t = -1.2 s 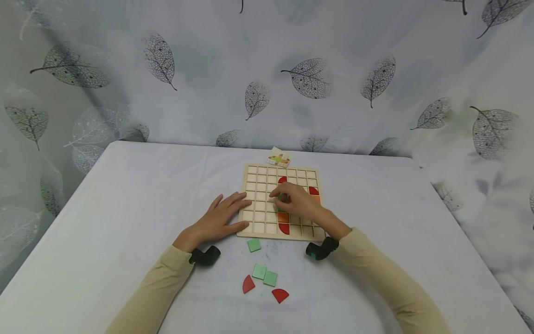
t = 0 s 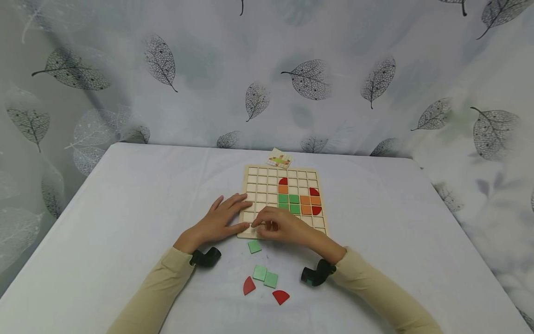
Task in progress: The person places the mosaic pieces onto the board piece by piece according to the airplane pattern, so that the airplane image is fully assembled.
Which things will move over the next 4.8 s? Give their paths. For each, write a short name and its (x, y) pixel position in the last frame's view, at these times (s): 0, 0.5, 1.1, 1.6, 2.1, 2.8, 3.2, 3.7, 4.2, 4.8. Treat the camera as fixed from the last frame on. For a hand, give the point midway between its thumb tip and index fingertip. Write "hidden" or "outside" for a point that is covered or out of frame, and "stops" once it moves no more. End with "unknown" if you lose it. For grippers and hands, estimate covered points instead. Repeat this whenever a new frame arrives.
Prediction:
green square tile: (255, 247) (255, 247) (256, 246) (256, 240) (263, 224) (271, 210) stops
right hand: (257, 231) (256, 249) (258, 249) (257, 242) (262, 228) (272, 212) (273, 209) (274, 212) (273, 214) (269, 223)

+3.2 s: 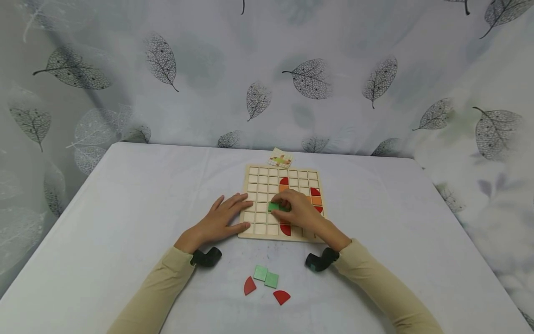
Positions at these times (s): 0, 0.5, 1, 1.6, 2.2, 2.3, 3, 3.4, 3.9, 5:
green square tile: (260, 273) (260, 273) (260, 273) (260, 273) (260, 273) (260, 273) (260, 273) (257, 265) (258, 264) (261, 256)
right hand: (274, 209) (274, 211) (274, 214) (270, 223) (267, 240) (266, 244) (258, 269) (258, 266) (261, 264) (266, 258)

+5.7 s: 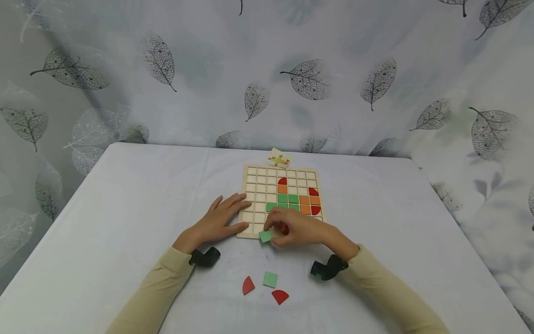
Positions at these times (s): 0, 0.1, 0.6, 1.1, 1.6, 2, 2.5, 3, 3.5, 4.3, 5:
green square tile: (265, 237) (267, 232) (271, 218) (274, 209) (273, 200) stops
right hand: (271, 238) (272, 234) (276, 220) (279, 211) (277, 202) (276, 200) (276, 200) (275, 204) (270, 214) (260, 235) (252, 265)

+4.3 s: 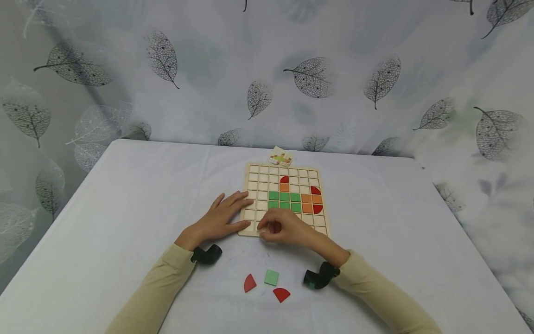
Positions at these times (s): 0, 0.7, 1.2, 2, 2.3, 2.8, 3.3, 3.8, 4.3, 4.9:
red quarter-circle tile: (249, 283) (249, 283) (249, 283) (248, 282) (249, 280) (253, 269) (256, 252) (261, 234) (266, 222) (267, 210)
right hand: (262, 233) (254, 263) (252, 280) (250, 285) (252, 284) (256, 273) (258, 256) (265, 237) (269, 225) (268, 212)

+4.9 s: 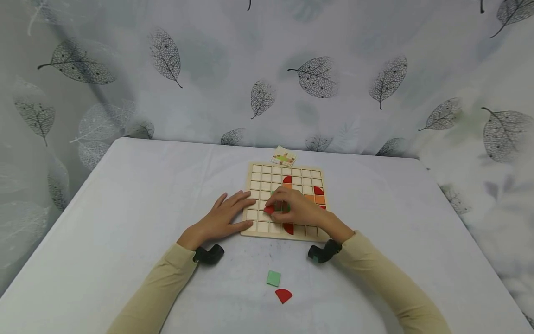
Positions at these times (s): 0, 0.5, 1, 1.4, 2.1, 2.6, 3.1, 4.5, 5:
red quarter-circle tile: (270, 211) (270, 200) (267, 197) stops
right hand: (271, 212) (271, 201) (269, 198) (269, 198) (270, 198) (270, 200) (272, 207) (272, 249) (275, 274)

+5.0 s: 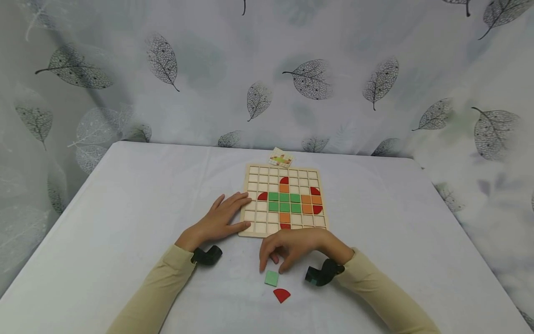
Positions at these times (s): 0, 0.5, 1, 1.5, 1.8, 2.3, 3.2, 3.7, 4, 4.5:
green square tile: (271, 278) (271, 279) (272, 278) (270, 270) (269, 264) (267, 255) (263, 221) (265, 212) (265, 209) (262, 206)
right hand: (273, 273) (273, 280) (274, 279) (272, 274) (272, 268) (270, 259) (265, 223) (267, 213) stops

